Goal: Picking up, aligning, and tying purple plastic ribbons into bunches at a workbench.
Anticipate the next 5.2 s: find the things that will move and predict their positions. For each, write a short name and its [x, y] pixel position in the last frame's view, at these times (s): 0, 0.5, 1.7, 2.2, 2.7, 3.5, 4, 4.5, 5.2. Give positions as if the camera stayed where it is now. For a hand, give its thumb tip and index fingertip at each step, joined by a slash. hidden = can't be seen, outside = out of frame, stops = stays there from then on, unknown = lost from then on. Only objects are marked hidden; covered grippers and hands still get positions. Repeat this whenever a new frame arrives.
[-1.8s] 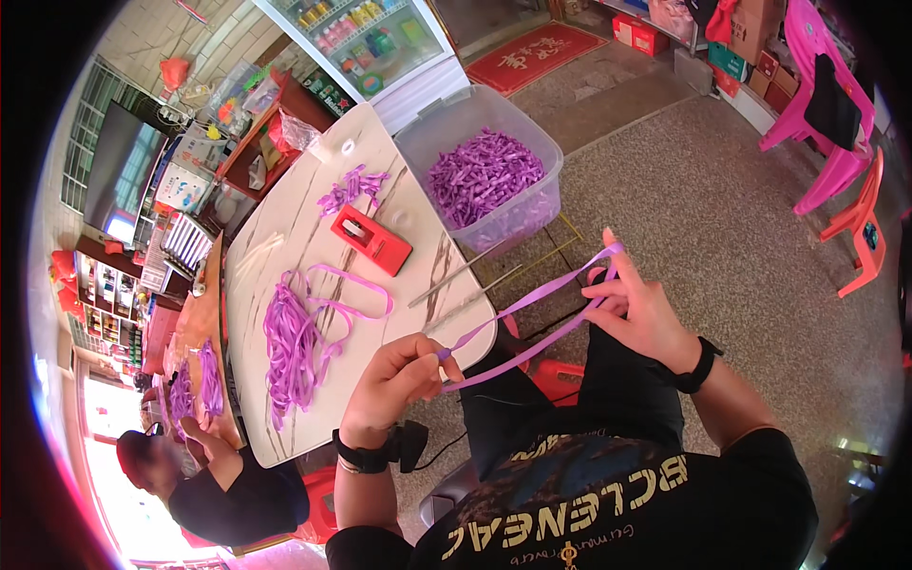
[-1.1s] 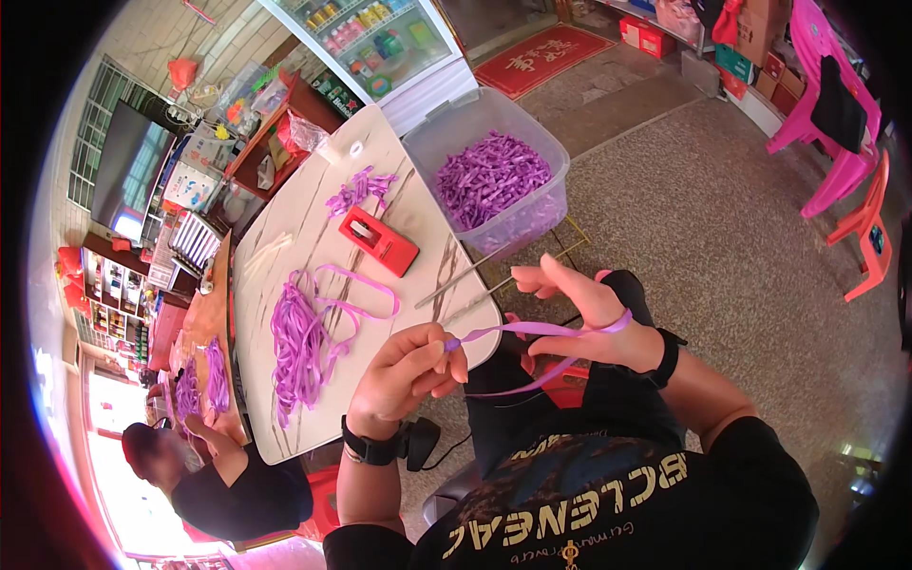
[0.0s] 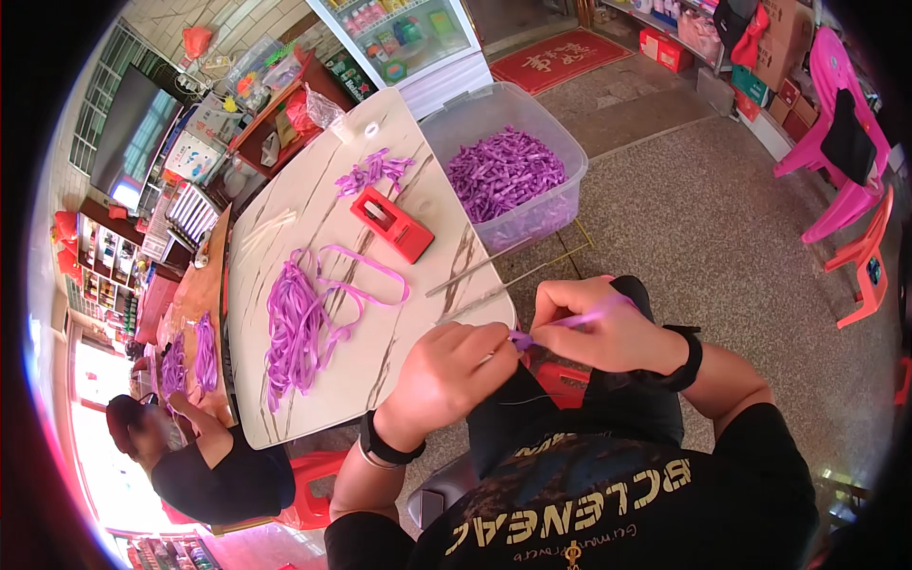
purple plastic ribbon: [559, 325] [549, 340] [550, 343] [535, 341] [540, 337] [536, 320] [561, 335] [555, 332] [530, 244]
left hand: [496, 363]/[504, 355] [496, 337]/[500, 357] [515, 340]/[511, 360] [522, 338]/[522, 352] [526, 338]/[529, 348] [521, 317]/[522, 337] [539, 340]/[540, 336] [543, 335]/[541, 343] [496, 249]/[496, 246]
right hand: [542, 340]/[549, 336] [533, 366]/[515, 312] [553, 325]/[550, 317] [549, 339]/[552, 350] [555, 330]/[556, 341] [556, 318]/[554, 310] [564, 319]/[567, 335] [567, 330]/[568, 335] [542, 253]/[539, 260]

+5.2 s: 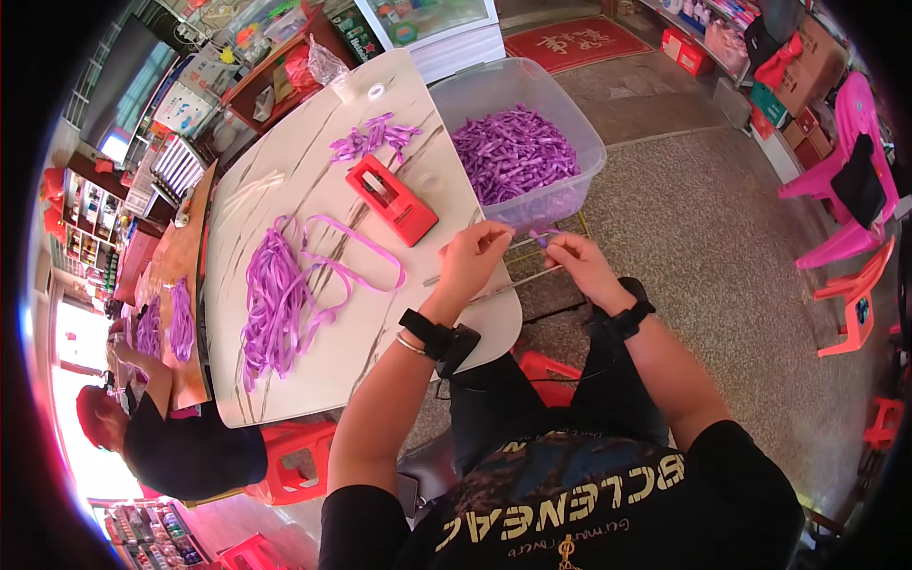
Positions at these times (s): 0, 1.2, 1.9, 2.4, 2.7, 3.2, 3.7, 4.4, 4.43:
purple plastic ribbon: [540, 238] [553, 323] [560, 342] [573, 337] [540, 211] [505, 208] [534, 272] [543, 299] [543, 297]
left hand: [504, 240]/[503, 235] [521, 239]/[509, 235] [519, 234]/[509, 231] [521, 238]/[510, 237] [525, 245]/[514, 245] [510, 240]/[505, 246] [521, 248]/[514, 247] stops
right hand: [551, 249]/[547, 256] [579, 412]/[581, 409] [595, 442]/[586, 441] [619, 439]/[609, 429] [564, 175]/[530, 166] [483, 140]/[470, 149] [533, 264]/[527, 271] [578, 354]/[560, 361] [577, 344]/[557, 351]

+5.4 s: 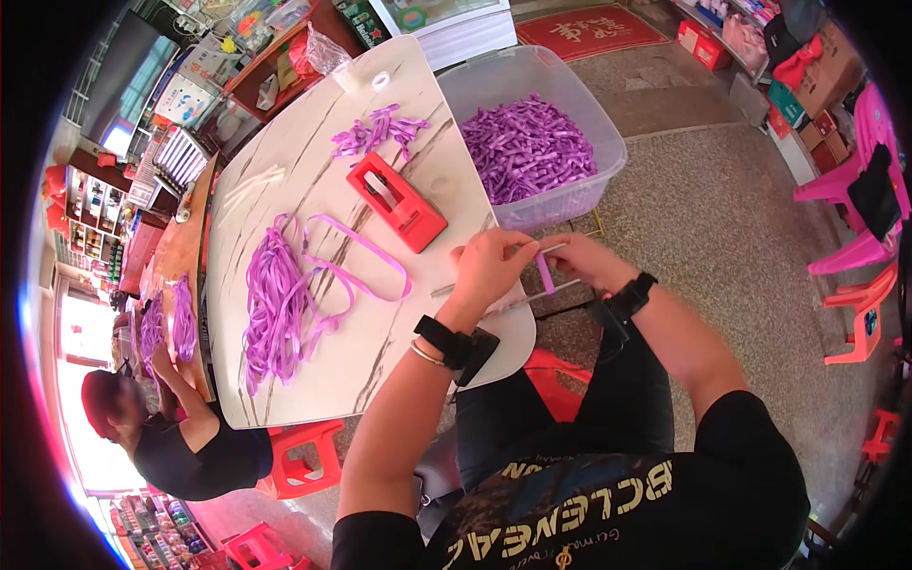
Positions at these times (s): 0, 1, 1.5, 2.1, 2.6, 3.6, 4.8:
left hand: [531, 252]/[523, 249] [531, 251]/[522, 249] [521, 304]/[545, 298] [500, 295]/[550, 299] [497, 295]/[534, 320] [497, 297]/[556, 300] [498, 295]/[560, 297]
right hand: [540, 246]/[535, 259] [551, 293]/[546, 293] [551, 294]/[546, 296] [535, 231]/[533, 244] [392, 203]/[406, 207] [481, 233]/[489, 233] [536, 264]/[543, 255]

